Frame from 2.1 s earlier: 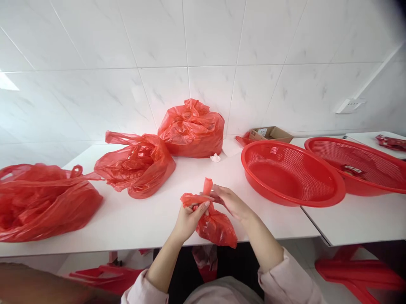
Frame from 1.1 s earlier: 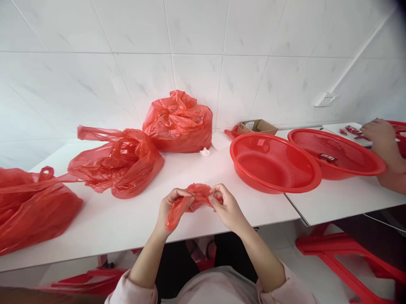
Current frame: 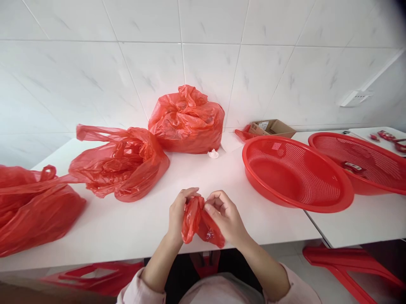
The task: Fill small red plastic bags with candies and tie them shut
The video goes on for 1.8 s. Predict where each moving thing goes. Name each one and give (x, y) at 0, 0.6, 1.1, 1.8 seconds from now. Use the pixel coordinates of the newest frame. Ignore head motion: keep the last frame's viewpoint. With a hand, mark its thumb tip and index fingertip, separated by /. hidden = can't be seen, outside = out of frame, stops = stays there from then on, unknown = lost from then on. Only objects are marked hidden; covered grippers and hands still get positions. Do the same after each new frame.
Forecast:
small red plastic bag: (200, 221) (206, 229) (202, 228) (91, 169)
left hand: (196, 203)/(199, 193) (199, 207)/(203, 200) (206, 209)/(207, 205) (136, 165)/(132, 172)
right hand: (207, 206)/(207, 204) (206, 203)/(206, 210) (210, 209)/(208, 210) (222, 218)/(216, 221)

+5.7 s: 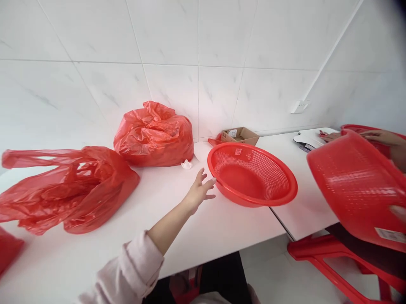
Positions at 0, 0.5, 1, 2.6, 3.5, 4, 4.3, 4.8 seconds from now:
small red plastic bag: hidden hidden hidden (198, 219) (189, 228) (169, 244) (152, 231) (173, 234)
red plastic colander basket: (252, 174) (267, 163) (281, 152) stops
crumpled red plastic bag: hidden hidden hidden outside (95, 166) hidden hidden hidden
left hand: (217, 179)/(207, 168) (238, 209)/(231, 189) (63, 199)/(67, 191) (15, 201)/(8, 186) (114, 176)/(114, 175) (147, 229)/(149, 237) (110, 222)/(114, 229) (156, 232)/(163, 229)

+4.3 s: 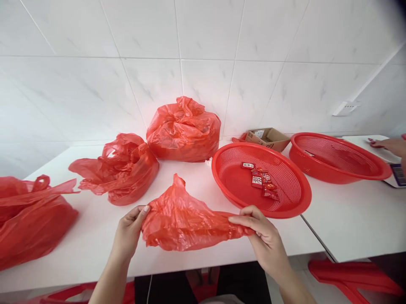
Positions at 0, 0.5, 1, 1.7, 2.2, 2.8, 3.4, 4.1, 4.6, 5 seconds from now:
small red plastic bag: (187, 222) (206, 229) (213, 238) (205, 223) (209, 234) (225, 247) (219, 241) (213, 234) stops
handful of red wrapped candies: (270, 192) (270, 192) (270, 192) (270, 192) (270, 192) (270, 189) (221, 216) (203, 230) stops
red and white candy packets: (257, 180) (257, 180) (257, 180) (257, 180) (257, 180) (257, 180) (257, 180) (258, 181) (258, 176) (211, 213)
left hand: (148, 207)/(150, 213) (188, 224)/(194, 222) (178, 232)/(177, 239) (212, 255)/(215, 255) (165, 229)/(184, 221) (191, 226)/(193, 208) (189, 217)/(185, 201) (180, 217)/(174, 203) stops
right hand: (246, 225)/(231, 220) (235, 243)/(219, 232) (250, 240)/(240, 233) (211, 258)/(206, 241) (241, 257)/(226, 231) (270, 197)/(265, 190) (221, 223)/(218, 212) (252, 183)/(245, 168) (252, 174)/(253, 172) (212, 201)/(214, 198)

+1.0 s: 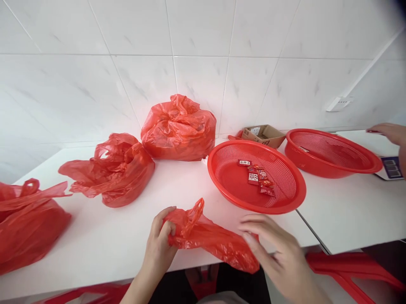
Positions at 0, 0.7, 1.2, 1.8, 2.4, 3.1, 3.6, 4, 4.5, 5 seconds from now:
small red plastic bag: (209, 236) (201, 222) (205, 232) (221, 245) (215, 239) (209, 232) (209, 232) (210, 234) (200, 232) (205, 232)
handful of red wrapped candies: (266, 188) (266, 188) (266, 188) (266, 186) (216, 214) (199, 228) stops
red and white candy packets: (253, 177) (253, 177) (253, 177) (253, 177) (253, 177) (254, 177) (254, 173) (205, 212) (194, 236) (194, 236)
left hand: (174, 232)/(173, 238) (207, 253)/(211, 253) (161, 230)/(180, 220) (186, 225)/(189, 207) (184, 216)/(181, 200) (175, 217)/(169, 202) (175, 217)/(170, 202) (178, 215)/(169, 200) (173, 218)/(165, 201) (174, 220)/(166, 203)
right hand: (245, 237)/(236, 231) (208, 255)/(203, 239) (238, 253)/(223, 229) (266, 193)/(261, 186) (216, 221)/(214, 210) (248, 180)/(242, 166) (248, 171)/(249, 169) (207, 199)/(209, 196) (203, 205)/(194, 199) (251, 178)/(245, 163)

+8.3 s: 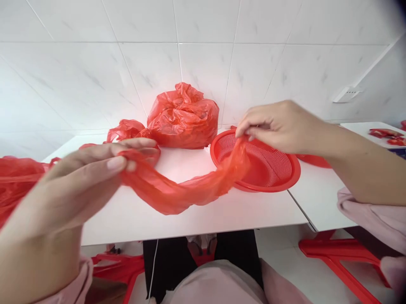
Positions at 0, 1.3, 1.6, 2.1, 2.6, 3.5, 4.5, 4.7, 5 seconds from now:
small red plastic bag: (181, 194) (195, 189) (192, 193) (197, 169) (190, 199) (191, 195) (193, 200) (195, 199) (199, 201)
left hand: (120, 159)/(130, 155) (185, 168)/(191, 169) (181, 161)/(191, 153) (154, 159)/(168, 171) (190, 160)/(198, 166) (180, 175)/(187, 170) (185, 178)/(193, 176) (193, 182)/(199, 176) (192, 180)/(201, 176)
right hand: (251, 130)/(239, 139) (192, 154)/(181, 154) (199, 158)/(193, 170) (222, 136)/(224, 147) (194, 153)/(194, 145) (180, 220)/(192, 177) (186, 215)/(189, 190) (197, 181)/(190, 176) (196, 161)/(192, 167)

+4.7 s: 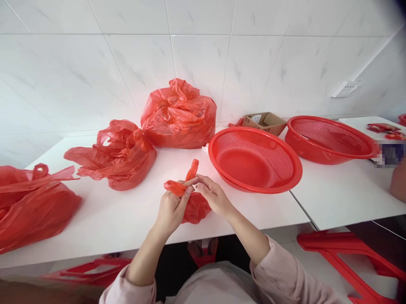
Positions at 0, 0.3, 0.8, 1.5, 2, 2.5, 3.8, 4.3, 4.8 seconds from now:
small red plastic bag: (195, 206) (198, 209) (198, 205) (195, 210) (191, 213) (187, 237) hidden hidden hidden
left hand: (191, 187)/(198, 180) (191, 186)/(200, 181) (184, 180)/(192, 176) (188, 191)/(188, 185) (186, 197)/(192, 192) (173, 196)/(182, 195) unknown
right hand: (196, 186)/(188, 180) (194, 166)/(189, 171) (203, 168)/(204, 167) (194, 189)/(190, 183) (191, 199)/(194, 198) (205, 220)/(200, 224) (211, 223)/(207, 223) (231, 225)/(228, 224) (317, 157)/(338, 150)

